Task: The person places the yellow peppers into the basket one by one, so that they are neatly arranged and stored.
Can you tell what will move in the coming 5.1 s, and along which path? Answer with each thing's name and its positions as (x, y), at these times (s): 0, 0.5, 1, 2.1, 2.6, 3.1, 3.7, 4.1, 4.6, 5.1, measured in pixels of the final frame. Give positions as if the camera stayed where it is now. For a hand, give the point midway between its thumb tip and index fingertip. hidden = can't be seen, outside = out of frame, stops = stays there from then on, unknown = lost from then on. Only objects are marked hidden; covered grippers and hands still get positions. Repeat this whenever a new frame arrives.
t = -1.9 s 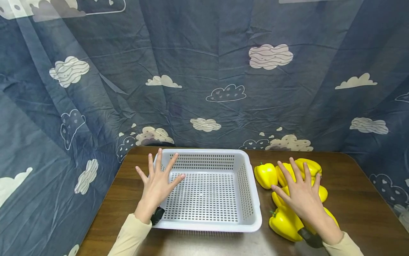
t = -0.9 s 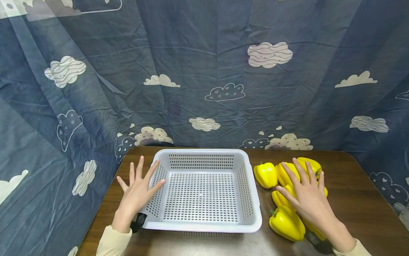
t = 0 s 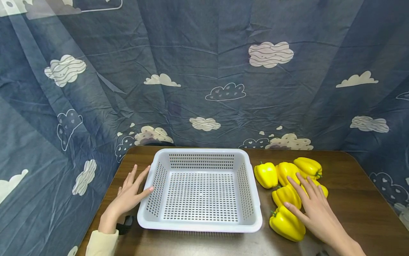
yellow bell pepper: (287, 223) (287, 223) (287, 223) (285, 223) (283, 225) (280, 224) (279, 222) (280, 212) (277, 199) (265, 188)
right hand: (290, 189) (290, 200) (289, 213) (290, 224) (290, 229) (288, 223) (285, 221) (287, 213) (284, 200) (272, 188)

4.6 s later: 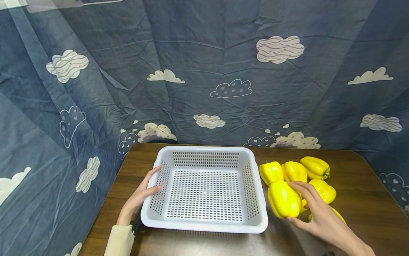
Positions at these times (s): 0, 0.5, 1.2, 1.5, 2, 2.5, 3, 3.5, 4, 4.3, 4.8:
yellow bell pepper: (284, 200) (272, 188) (245, 180) (235, 178) (221, 175) (207, 172) (193, 170) (184, 169) (179, 170) (179, 170) (177, 173)
right hand: (291, 201) (279, 189) (254, 179) (243, 178) (228, 175) (215, 171) (201, 169) (192, 167) (186, 169) (185, 169) (183, 172)

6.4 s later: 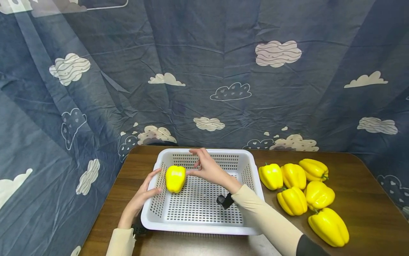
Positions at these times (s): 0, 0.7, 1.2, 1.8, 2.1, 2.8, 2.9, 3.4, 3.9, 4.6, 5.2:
right hand: (194, 161) (211, 156) (224, 158) (241, 160) (249, 163) (273, 174) (275, 176) (284, 183) (293, 191) (299, 196) (296, 200)

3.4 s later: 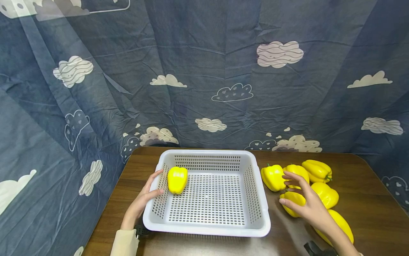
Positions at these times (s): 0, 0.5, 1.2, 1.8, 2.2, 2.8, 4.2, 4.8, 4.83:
ribbed yellow bell pepper: (294, 203) (294, 203) (294, 203) (294, 203) (288, 205) (287, 205) (289, 190) (273, 182) (272, 182)
right hand: (286, 184) (295, 192) (302, 198) (298, 201) (294, 204) (291, 203) (295, 188) (278, 180) (276, 180)

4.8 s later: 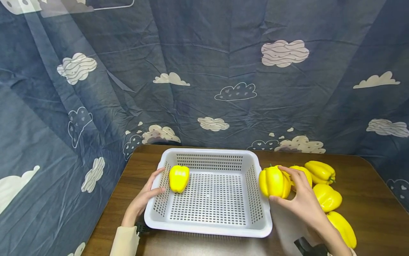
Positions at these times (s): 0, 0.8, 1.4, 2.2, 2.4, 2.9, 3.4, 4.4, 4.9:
ribbed yellow bell pepper: (275, 183) (248, 175) (225, 173) (213, 165) (210, 165) (205, 167) (201, 171) (198, 177) (198, 177)
right hand: (279, 181) (252, 173) (230, 171) (218, 163) (216, 162) (210, 165) (207, 170) (206, 174) (205, 175)

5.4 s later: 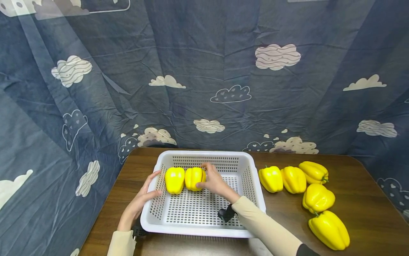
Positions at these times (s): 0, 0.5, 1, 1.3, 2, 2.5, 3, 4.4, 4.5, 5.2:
right hand: (204, 174) (209, 170) (217, 169) (227, 170) (254, 172) (264, 177) (277, 182) (327, 206) (331, 208) (338, 214)

